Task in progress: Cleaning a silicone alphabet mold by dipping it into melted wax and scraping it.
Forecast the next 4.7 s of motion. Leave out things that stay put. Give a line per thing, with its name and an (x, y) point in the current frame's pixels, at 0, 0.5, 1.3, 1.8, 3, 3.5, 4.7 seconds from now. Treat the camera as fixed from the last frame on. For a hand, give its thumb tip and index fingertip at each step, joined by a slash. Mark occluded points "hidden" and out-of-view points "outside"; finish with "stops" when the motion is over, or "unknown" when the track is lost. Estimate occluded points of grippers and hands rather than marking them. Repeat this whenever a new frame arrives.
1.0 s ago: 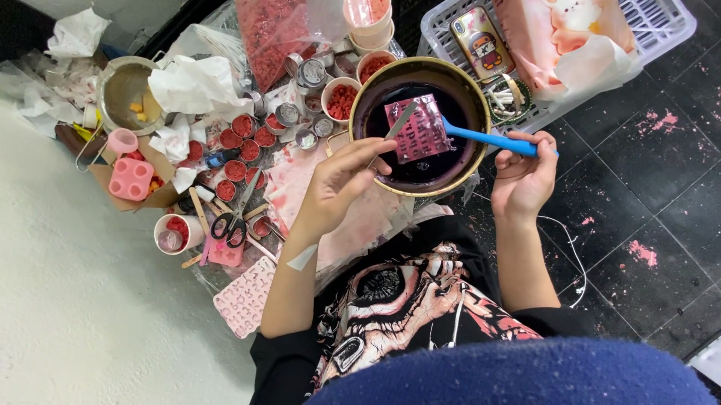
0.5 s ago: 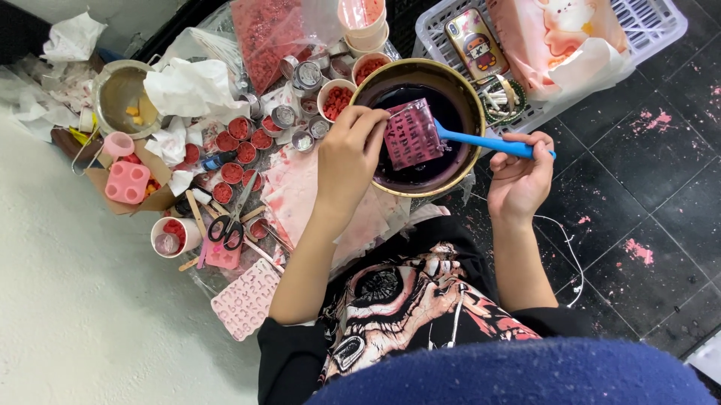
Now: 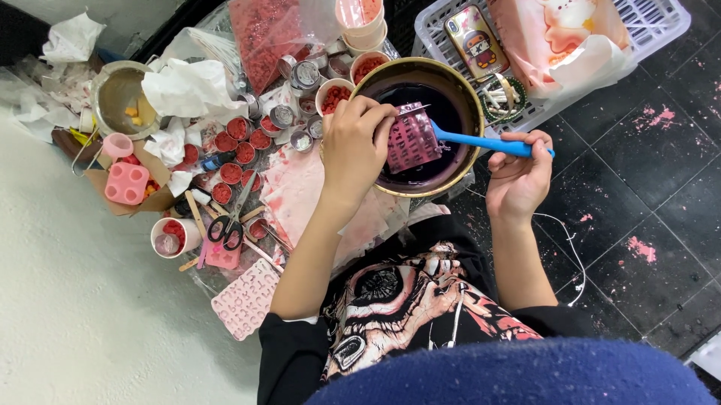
pink silicone alphabet mold: (411, 138) (415, 133) (414, 124) (415, 132) (423, 116) stops
blue silicone spatula: (479, 142) (482, 140) (484, 135) (484, 138) (489, 130) stops
thin metal scraper blade: (406, 111) (416, 132) (428, 157) (384, 117) (398, 142) (399, 154) (403, 157)
left hand: (391, 118)/(394, 114) (405, 137)/(407, 131) (409, 167)/(419, 155) (372, 128)/(373, 121) (386, 152)/(387, 145) (387, 160)/(388, 155) (384, 163)/(387, 157)

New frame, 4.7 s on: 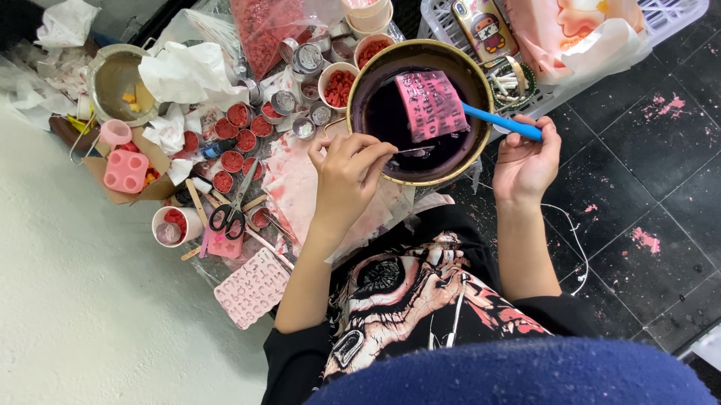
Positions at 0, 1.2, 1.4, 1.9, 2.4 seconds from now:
pink silicone alphabet mold: (431, 105) (425, 108) (420, 115) (414, 122) (415, 127)
thin metal scraper blade: (408, 151) (395, 137) (385, 98) (392, 92) (385, 95)
left hand: (388, 157)/(392, 151) (378, 141)/(380, 137) (370, 110)/(372, 106) (376, 102)/(377, 98) (369, 104)/(369, 100)

